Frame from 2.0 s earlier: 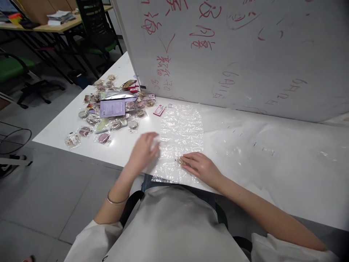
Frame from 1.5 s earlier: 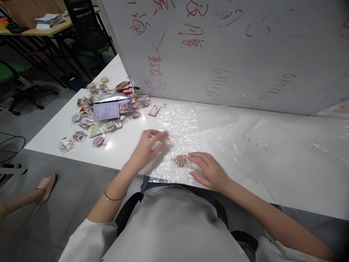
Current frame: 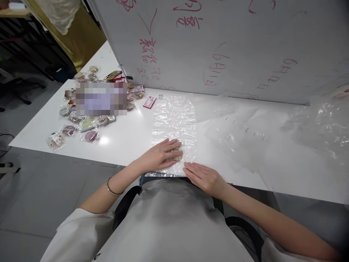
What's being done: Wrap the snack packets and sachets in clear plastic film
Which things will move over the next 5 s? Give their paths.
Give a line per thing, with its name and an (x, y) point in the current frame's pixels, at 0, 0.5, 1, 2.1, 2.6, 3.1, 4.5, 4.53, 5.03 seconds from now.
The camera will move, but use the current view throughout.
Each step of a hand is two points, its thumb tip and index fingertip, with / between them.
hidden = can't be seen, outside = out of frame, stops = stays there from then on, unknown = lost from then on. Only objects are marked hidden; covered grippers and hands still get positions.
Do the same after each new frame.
clear plastic film sheet: (173, 136) (174, 128) (175, 126) (172, 125) (169, 125) (172, 134) (172, 137) (172, 138) (180, 118)
golden snack packet: (178, 154) (177, 147) (175, 142) (172, 133) (169, 131) (170, 137) (173, 138) (173, 138) (180, 118)
left hand: (176, 163)/(185, 154) (164, 136)/(179, 147) (166, 136)/(168, 132) (163, 133)/(164, 129) (157, 136)/(163, 133) (162, 128)/(160, 132) (162, 139)/(168, 129) (162, 138)/(168, 129) (176, 123)/(177, 111)
right hand: (190, 175)/(182, 171) (187, 142)/(186, 147) (183, 133)/(184, 136) (180, 126)/(183, 129) (182, 139)/(177, 130) (185, 133)/(193, 137) (183, 145)/(180, 132) (184, 143)/(180, 132) (196, 118)/(185, 109)

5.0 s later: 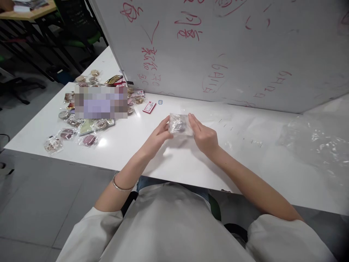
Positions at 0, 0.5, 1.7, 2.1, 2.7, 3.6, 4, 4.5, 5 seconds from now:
clear plastic film sheet: (179, 124) (200, 126) (337, 108) hidden hidden hidden hidden hidden hidden
golden snack packet: (179, 125) (201, 127) (337, 108) hidden hidden hidden hidden hidden hidden
clear plastic film sheet: (204, 111) (204, 111) (204, 111) (204, 111) (199, 108) (174, 130) (188, 124) (183, 128) (172, 145)
left hand: (176, 130)/(177, 117) (198, 120)/(202, 122) (191, 115)/(193, 116) (196, 119)/(198, 121) (190, 126)/(183, 115) (167, 127)/(164, 133) (157, 142)/(151, 134) (175, 138)/(177, 138) (164, 154)/(163, 151)
right hand: (195, 125)/(185, 116) (207, 130)/(203, 116) (337, 94)/(336, 97) (319, 106)/(324, 106) (217, 112)/(214, 108) (189, 128)/(183, 130) (192, 98)/(192, 95) (176, 121)/(173, 113) (150, 109)/(143, 108)

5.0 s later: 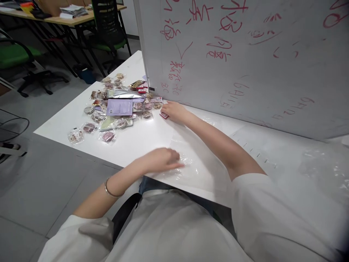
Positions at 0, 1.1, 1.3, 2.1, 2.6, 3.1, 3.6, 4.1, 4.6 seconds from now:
red and white sachet: (164, 115) (199, 159) (200, 159) (197, 160) (197, 158) (197, 151) (197, 150) (196, 145) (198, 145)
clear plastic film sheet: (188, 153) (197, 145) (197, 146) (199, 140) (202, 138) (198, 137) (194, 136) (191, 137) (191, 140)
left hand: (180, 161)/(177, 158) (202, 162)/(201, 156) (201, 166)/(203, 157) (191, 159)/(196, 150) (192, 156)/(196, 155) (190, 156)/(194, 144) (186, 152)/(193, 147) (184, 142)/(187, 139) (190, 147)/(196, 140)
right hand: (168, 115)/(161, 113) (216, 161)/(209, 152) (208, 188)/(202, 169) (205, 153)/(209, 162) (206, 163)/(202, 153) (207, 151)/(205, 145) (213, 155)/(201, 148) (209, 144)/(205, 136) (212, 147)/(208, 145)

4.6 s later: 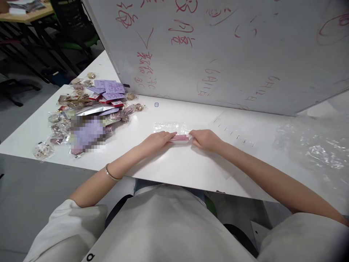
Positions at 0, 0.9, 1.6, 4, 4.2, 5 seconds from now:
red and white sachet: (181, 138) (177, 135) (177, 130) hidden hidden hidden
clear plastic film sheet: hidden hidden hidden (229, 140) (225, 138) (203, 93)
left hand: (171, 141)/(177, 133) (168, 132)/(172, 127) (165, 135)/(173, 123) (208, 130)/(199, 123) (208, 126)/(205, 130) (131, 83)/(133, 77)
right hand: (193, 137)/(190, 136) (191, 130)/(189, 125) (188, 126)/(180, 120) (273, 112)/(274, 116) (233, 120)/(232, 120) (252, 98)/(233, 100)

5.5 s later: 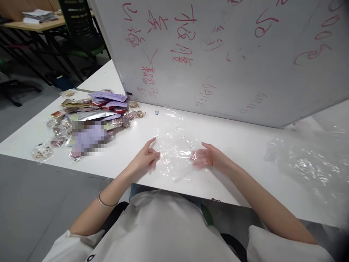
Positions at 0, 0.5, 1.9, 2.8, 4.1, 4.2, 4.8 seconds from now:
purple sachet: (89, 139) (97, 134) (121, 148) stops
brown round snack packet: (140, 114) (140, 114) (170, 126) (191, 154) (180, 152) (179, 153) (179, 155)
pink round snack packet: hidden hidden (126, 125) (184, 155) (178, 153) (177, 152) (177, 156)
left hand: (161, 152)/(157, 139) (105, 137)/(97, 127) (123, 122)/(122, 122) (179, 164)/(186, 155) (173, 147)/(172, 153) (171, 146)/(169, 152) (169, 170)/(182, 151)
right hand: (200, 143)/(191, 155) (187, 152)/(186, 142) (167, 131)/(168, 122) (196, 161)/(193, 152) (196, 148)/(201, 154) (196, 148)/(201, 153) (194, 163)/(183, 151)

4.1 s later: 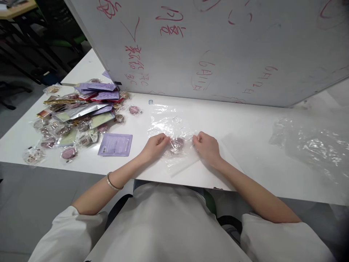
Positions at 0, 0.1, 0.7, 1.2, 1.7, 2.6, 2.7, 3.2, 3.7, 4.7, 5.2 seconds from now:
clear plastic film sheet: (172, 132) (171, 133) (170, 133) (173, 131) (171, 129) (176, 129) (176, 132) (176, 133) (178, 135) (179, 133) (181, 132)
brown round snack packet: (178, 144) (176, 145) (176, 148) (175, 133) (173, 133) (179, 131) (181, 132) (175, 132) (178, 136) (178, 135) (179, 133)
pink round snack packet: (176, 145) (175, 144) (175, 148) (175, 139) (174, 136) (179, 128) (181, 130) (179, 133) (182, 138) (180, 135) (182, 135)
left hand: (169, 139)/(169, 145) (167, 138)/(166, 144) (167, 163)/(180, 142) (169, 133)/(167, 140) (163, 146)/(172, 132) (165, 134)/(173, 128) (167, 146)/(174, 133) (164, 128)/(165, 132) (165, 130)/(162, 120) (174, 141)/(172, 128) (179, 134)/(176, 121)
right hand: (195, 137)/(201, 143) (195, 137)/(201, 143) (193, 154)/(180, 143) (186, 132)/(184, 134) (188, 137)/(181, 130) (191, 130)/(182, 123) (193, 141)/(183, 129) (194, 131)/(191, 127) (189, 142)/(195, 135) (189, 134)/(189, 135) (183, 131)/(187, 135)

